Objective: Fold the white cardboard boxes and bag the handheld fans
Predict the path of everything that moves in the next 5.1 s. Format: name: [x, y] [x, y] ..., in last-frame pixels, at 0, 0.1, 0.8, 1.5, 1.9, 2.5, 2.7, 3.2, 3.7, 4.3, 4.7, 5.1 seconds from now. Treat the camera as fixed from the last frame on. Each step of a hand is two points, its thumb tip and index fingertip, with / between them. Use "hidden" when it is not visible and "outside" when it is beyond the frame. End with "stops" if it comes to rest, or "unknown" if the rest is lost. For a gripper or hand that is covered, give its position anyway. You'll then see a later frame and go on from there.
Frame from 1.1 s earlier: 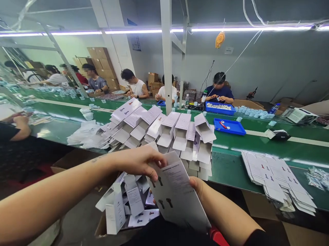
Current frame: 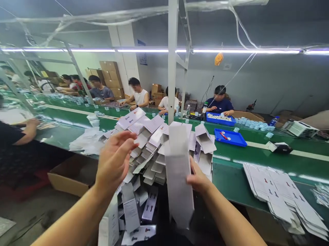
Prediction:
white printed cardboard box: [179, 176] [182, 168] [124, 174] [158, 181] [158, 179] [160, 180] [157, 181] [155, 184] [158, 192] [160, 203] [159, 195] [169, 193]
left hand: [134, 143]/[133, 135] [146, 176]/[142, 157] [125, 160]/[116, 171] [139, 170]/[146, 160] [148, 171]/[154, 164] [159, 176]/[156, 186] [155, 182]/[154, 166] [156, 182]/[148, 159] [146, 192]/[157, 165] [159, 187]/[162, 177] [158, 176]/[160, 172] [166, 177]/[169, 173]
right hand: [187, 181]/[179, 156] [193, 159]/[185, 149] [169, 190]/[169, 170] [158, 195]/[170, 162] [158, 193]/[165, 163] [160, 196]/[163, 170] [160, 192]/[161, 170] [158, 197]/[151, 182] [164, 211]/[159, 179] outside/[165, 185] [153, 230]/[158, 185] [166, 205]/[168, 184]

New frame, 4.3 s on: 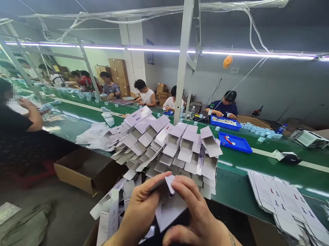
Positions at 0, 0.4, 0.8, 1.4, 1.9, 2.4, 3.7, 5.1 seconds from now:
white printed cardboard box: hidden [164, 197] [187, 191] [212, 198] [251, 188] [286, 164] [262, 142] hidden
left hand: [167, 187]/[170, 177] [166, 176]/[167, 171] [174, 177]/[176, 173] [178, 175]/[185, 172] [199, 185]/[198, 176] [225, 190]/[215, 179] [218, 175]/[214, 163] [237, 158]/[232, 164]
right hand: outside/[175, 185] [160, 230]/[166, 185] [171, 206]/[175, 184] [184, 218]/[190, 186] [201, 218]/[204, 190] [218, 211]/[229, 177] [212, 199]/[228, 170] unknown

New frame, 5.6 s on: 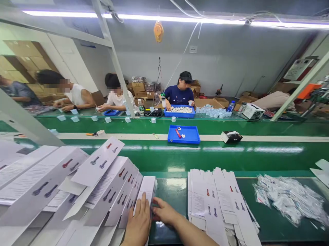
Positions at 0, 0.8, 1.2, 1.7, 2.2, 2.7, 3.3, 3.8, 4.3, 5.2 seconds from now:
white printed cardboard box: [147, 195] outside stops
white printed cardboard box: [206, 204] [217, 203] [200, 197] [171, 216] [151, 214] [142, 214] [142, 232] outside [140, 226] outside
left hand: [141, 216]/[148, 200] [188, 238]/[193, 213] [181, 203]/[195, 195] [159, 183]/[159, 187] [138, 210]/[150, 202] outside/[132, 203] [110, 237]/[124, 197] outside [142, 210]/[134, 224] outside
right hand: [158, 209]/[152, 199] [213, 206]/[220, 200] [218, 184]/[206, 179] [177, 199]/[173, 180] outside/[159, 180] outside/[154, 176] outside/[139, 202] outside/[127, 225] [136, 241]/[156, 186] outside/[143, 210]

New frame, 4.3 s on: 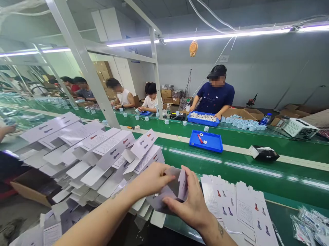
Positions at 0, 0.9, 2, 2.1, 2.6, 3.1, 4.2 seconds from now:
white printed cardboard box: [170, 193] [167, 208] [169, 183] [170, 186] [170, 194] [177, 187] [177, 197]
left hand: [175, 178]/[169, 186] [159, 222]/[165, 205] [161, 177]/[158, 155] [162, 184]/[159, 154] [163, 181]/[164, 159] [175, 180]/[178, 173] [177, 182]/[176, 168]
right hand: [168, 199]/[183, 168] [170, 204]/[172, 182] [176, 173]/[170, 169] [172, 180]/[168, 173] [176, 178]/[166, 177] [173, 204]/[174, 177] [181, 218]/[179, 177]

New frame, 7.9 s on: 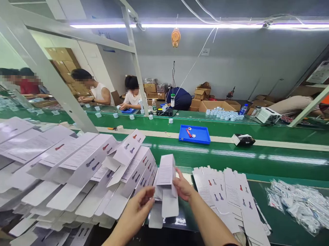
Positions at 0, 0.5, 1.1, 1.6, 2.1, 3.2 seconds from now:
white printed cardboard box: [167, 179] [161, 174] stops
white printed cardboard box: [212, 191] [213, 190] [217, 192] [210, 186] [198, 186] [184, 208]
left hand: [152, 198]/[156, 189] [176, 217]/[178, 222] [211, 212]/[207, 180] [209, 178]/[207, 181] [194, 196]/[198, 177] [185, 208]/[190, 173]
right hand: [172, 181]/[174, 169] [201, 189]/[209, 182] [224, 195]/[224, 193] [212, 218]/[224, 171] [189, 211]/[208, 163] [210, 239]/[161, 182]

